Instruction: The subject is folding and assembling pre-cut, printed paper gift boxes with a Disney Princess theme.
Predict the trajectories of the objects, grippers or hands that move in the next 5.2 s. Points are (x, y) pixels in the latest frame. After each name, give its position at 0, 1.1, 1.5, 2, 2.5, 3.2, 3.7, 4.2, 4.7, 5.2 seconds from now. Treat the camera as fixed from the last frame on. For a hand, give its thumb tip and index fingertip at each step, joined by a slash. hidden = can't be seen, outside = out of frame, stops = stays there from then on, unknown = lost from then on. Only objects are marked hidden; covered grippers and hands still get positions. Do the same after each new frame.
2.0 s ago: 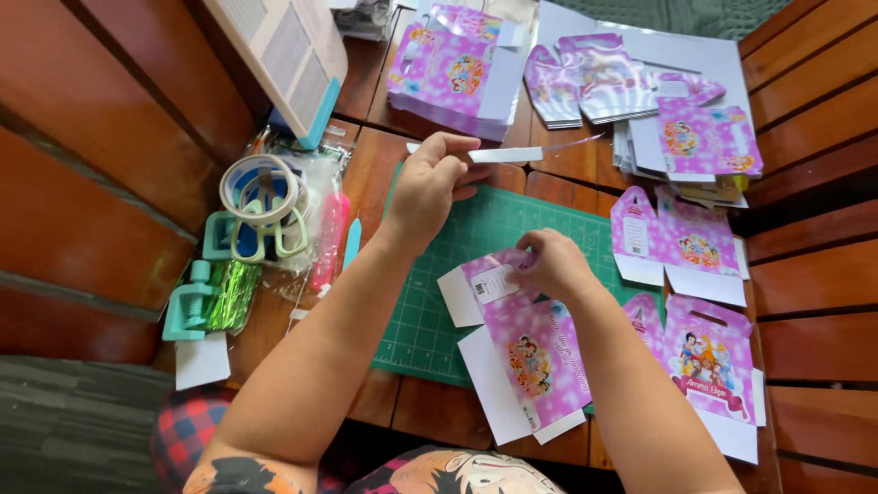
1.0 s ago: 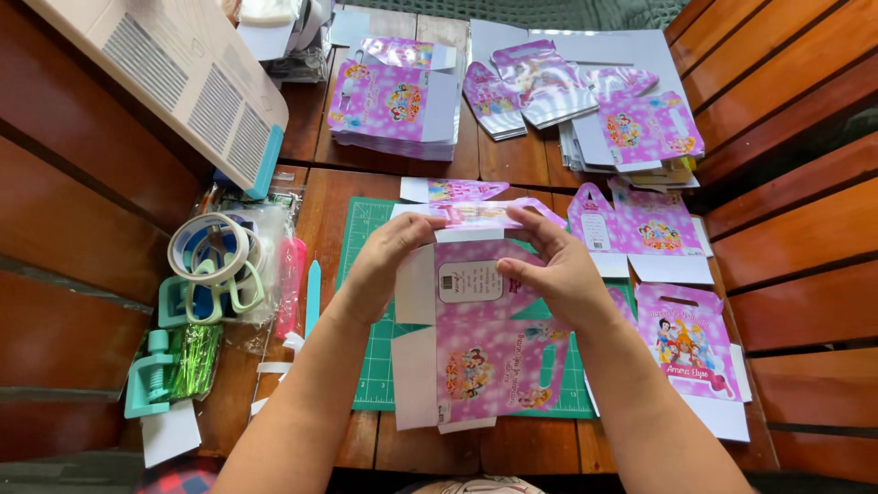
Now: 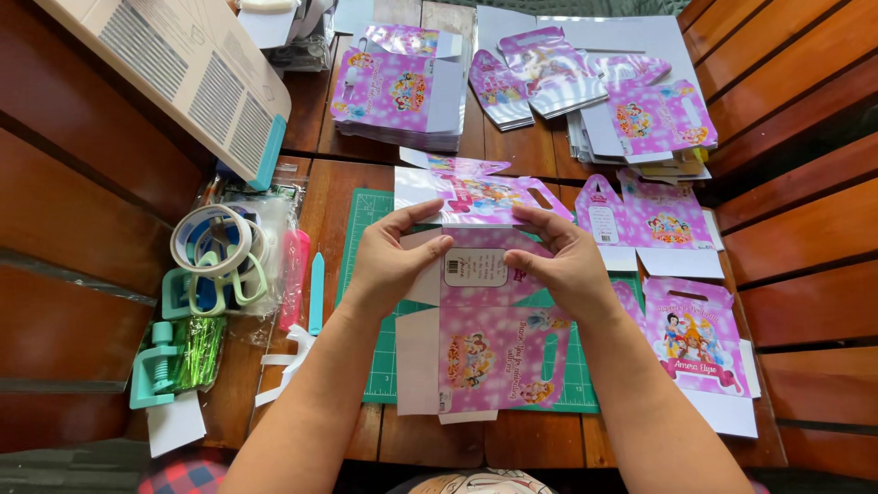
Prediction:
pink princess box panel with barcode label: (491, 324) (490, 325) (491, 325) (491, 324) (494, 327) (503, 307) (467, 229) (412, 282) stops
pink princess box panel with castle flap: (480, 192) (478, 183) (477, 180) (478, 180) (485, 194) (492, 213) (520, 295) (488, 335) stops
left hand: (448, 238)/(437, 199) (446, 237)/(435, 199) (447, 237)/(436, 200) (447, 238)/(436, 200) (457, 241)/(445, 200) (474, 228)/(450, 183) (469, 223)/(458, 204) (499, 293)/(499, 265) (501, 296)/(496, 255) (501, 297)/(495, 253)
right hand: (505, 256)/(515, 208) (501, 256)/(511, 209) (500, 257)/(512, 211) (503, 254)/(515, 212) (501, 252)/(515, 217) (537, 221)/(540, 223) (547, 235)/(547, 236) (505, 283)/(523, 278) (501, 244)/(519, 254) (504, 278)/(529, 274)

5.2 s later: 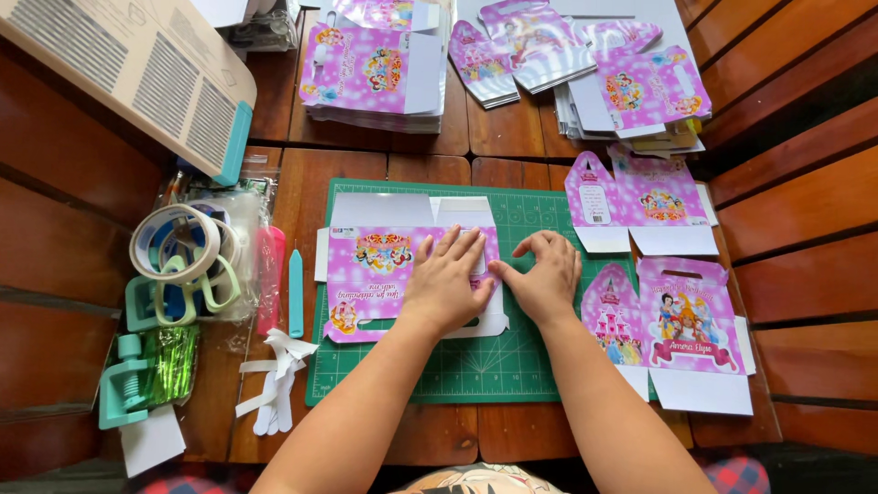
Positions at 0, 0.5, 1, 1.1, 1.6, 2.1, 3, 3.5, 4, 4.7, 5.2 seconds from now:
pink princess box panel with barcode label: (398, 272) (399, 272) (397, 272) (397, 271) (397, 272) (392, 266) (484, 242) (499, 231) (489, 190) (492, 182) (477, 173)
pink princess box panel with castle flap: (483, 325) (484, 325) (482, 325) (484, 325) (483, 325) (483, 321) (440, 309) (470, 311) (470, 278) (468, 269) (460, 273)
left hand: (491, 285)/(483, 238) (492, 284)/(484, 238) (491, 283)/(482, 237) (491, 283)/(481, 237) (489, 285)/(480, 237) (476, 268)/(457, 217) (417, 296)/(391, 234) (474, 279)/(465, 228) (469, 235)/(453, 183) (433, 179)/(466, 168) (423, 173)/(474, 172)
right hand: (493, 264)/(519, 259) (490, 236)/(517, 228) (485, 235)/(513, 232) (485, 228)/(510, 229) (489, 250)/(502, 237) (486, 250)/(497, 220) (532, 165)/(524, 143) (510, 317)/(498, 291) (504, 228)/(506, 190) (530, 207)/(546, 184) (476, 222)/(470, 211)

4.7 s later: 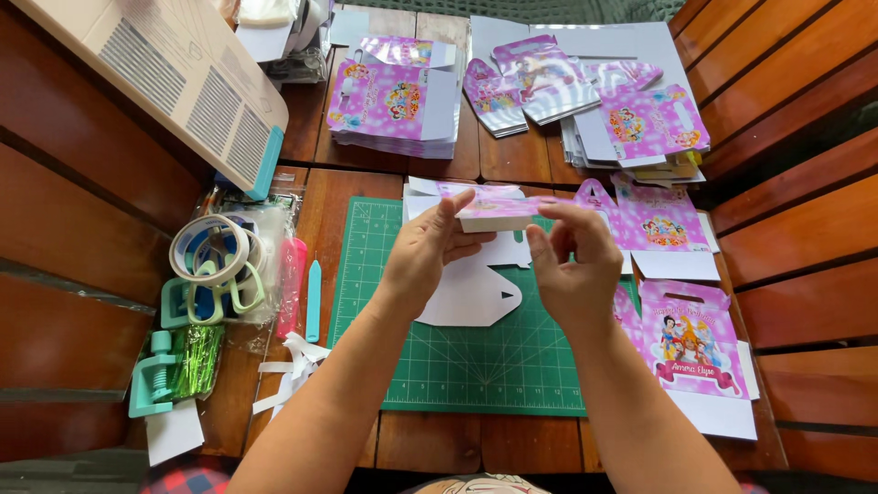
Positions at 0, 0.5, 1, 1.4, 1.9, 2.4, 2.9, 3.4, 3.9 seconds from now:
pink princess box panel with barcode label: (497, 203) (484, 195) (482, 193) (483, 194) (481, 194) (484, 195) (483, 206) (491, 201) (509, 200)
pink princess box panel with castle flap: (473, 281) (466, 285) (463, 287) (463, 288) (464, 289) (467, 289) (467, 282) (469, 271) (419, 260)
white tape backing strip: hidden hidden hidden hidden hidden (467, 234) (523, 238) (547, 270) (294, 354)
left hand: (444, 198)/(474, 191) (435, 193)/(481, 194) (437, 194)/(480, 195) (438, 195)/(480, 197) (440, 195)/(481, 198) (445, 196)/(483, 201) (434, 195)/(477, 204) (436, 177)/(478, 188) (503, 198)/(500, 189)
right hand: (531, 226)/(545, 206) (482, 240)/(476, 228) (476, 236)/(467, 228) (479, 234)/(467, 228) (476, 232)/(470, 221) (467, 234)/(469, 229) (513, 223)/(516, 217) (577, 269)/(563, 270) (328, 320)/(314, 312)

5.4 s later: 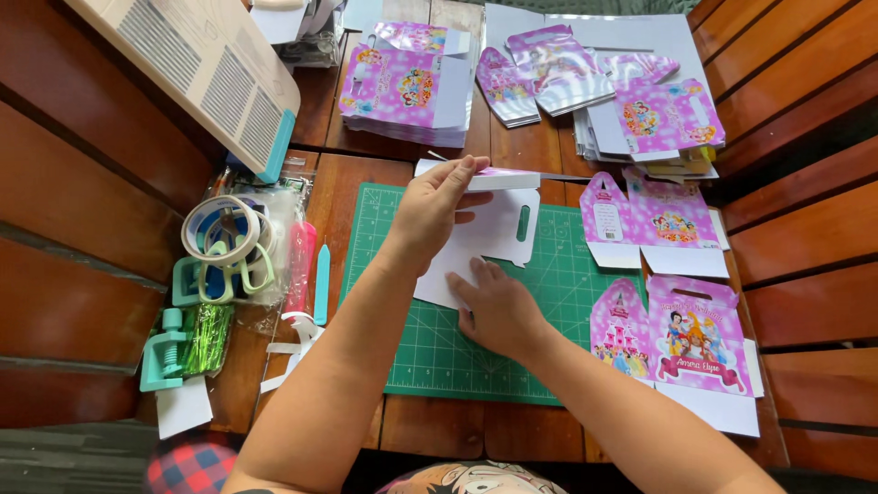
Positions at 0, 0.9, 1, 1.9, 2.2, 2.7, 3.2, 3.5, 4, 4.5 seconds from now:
pink princess box panel with barcode label: (501, 176) (536, 119) (531, 117) (515, 176) (509, 184) stops
pink princess box panel with castle flap: (483, 240) (477, 223) (474, 225) (480, 233) (488, 247) stops
left hand: (470, 157)/(489, 161) (475, 113)/(496, 96) (469, 111)/(492, 95) (456, 173)/(486, 170) (454, 198)/(482, 183) (466, 223)/(460, 178) (469, 222)/(460, 187) stops
right hand: (465, 309)/(451, 279) (460, 309)/(474, 263) (458, 315)/(475, 268) (529, 256)/(534, 242) (528, 240)/(548, 180) (518, 237)/(532, 188) (522, 232)/(539, 188) stops

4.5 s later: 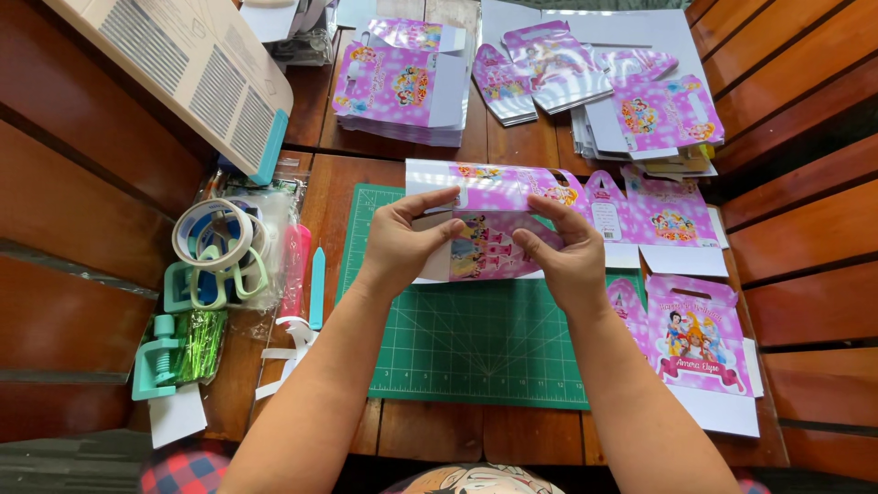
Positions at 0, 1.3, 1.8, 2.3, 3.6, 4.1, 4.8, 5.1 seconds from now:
pink princess box panel with barcode label: (499, 185) (502, 193) (473, 170) hidden hidden hidden hidden hidden
pink princess box panel with castle flap: (488, 247) (489, 247) (506, 213) (428, 269) (434, 271) stops
left hand: (464, 224)/(457, 190) (480, 228)/(445, 150) (461, 212)/(398, 157) (489, 262)/(486, 232) (464, 267)/(455, 227) stops
right hand: (518, 236)/(534, 197) (527, 231)/(547, 207) (560, 231)/(577, 222) (506, 269)/(512, 273) (503, 266)/(526, 257) (506, 262)/(526, 248) (509, 272)/(525, 251) (506, 234)/(517, 236)

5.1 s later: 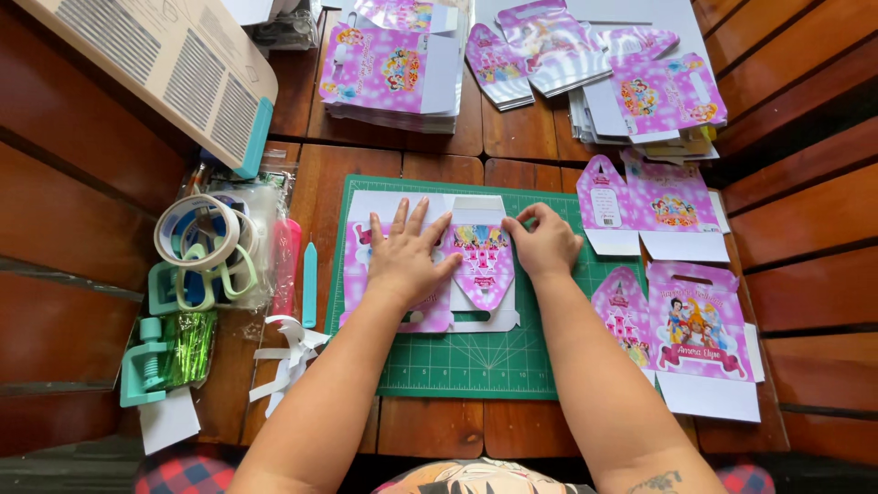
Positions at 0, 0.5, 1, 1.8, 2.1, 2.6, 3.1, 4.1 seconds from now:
pink princess box panel with barcode label: hidden hidden hidden (482, 285) (466, 259) (481, 269) stops
pink princess box panel with castle flap: (434, 261) (435, 258) (524, 254) (421, 258) (398, 251) (413, 280) stops
left hand: (461, 254)/(451, 215) (462, 235)/(443, 204) (510, 164)/(513, 168) (421, 204)/(399, 196) (395, 217)/(414, 210) (445, 236)/(450, 214) (441, 245)/(429, 208) (433, 231)/(415, 192)
right hand: (505, 222)/(517, 224) (496, 225)/(511, 208) (537, 183)/(556, 143) (449, 230)/(461, 197) (436, 265)/(440, 215) (444, 273)/(445, 237) (449, 254)/(473, 211) (433, 225)/(462, 171)

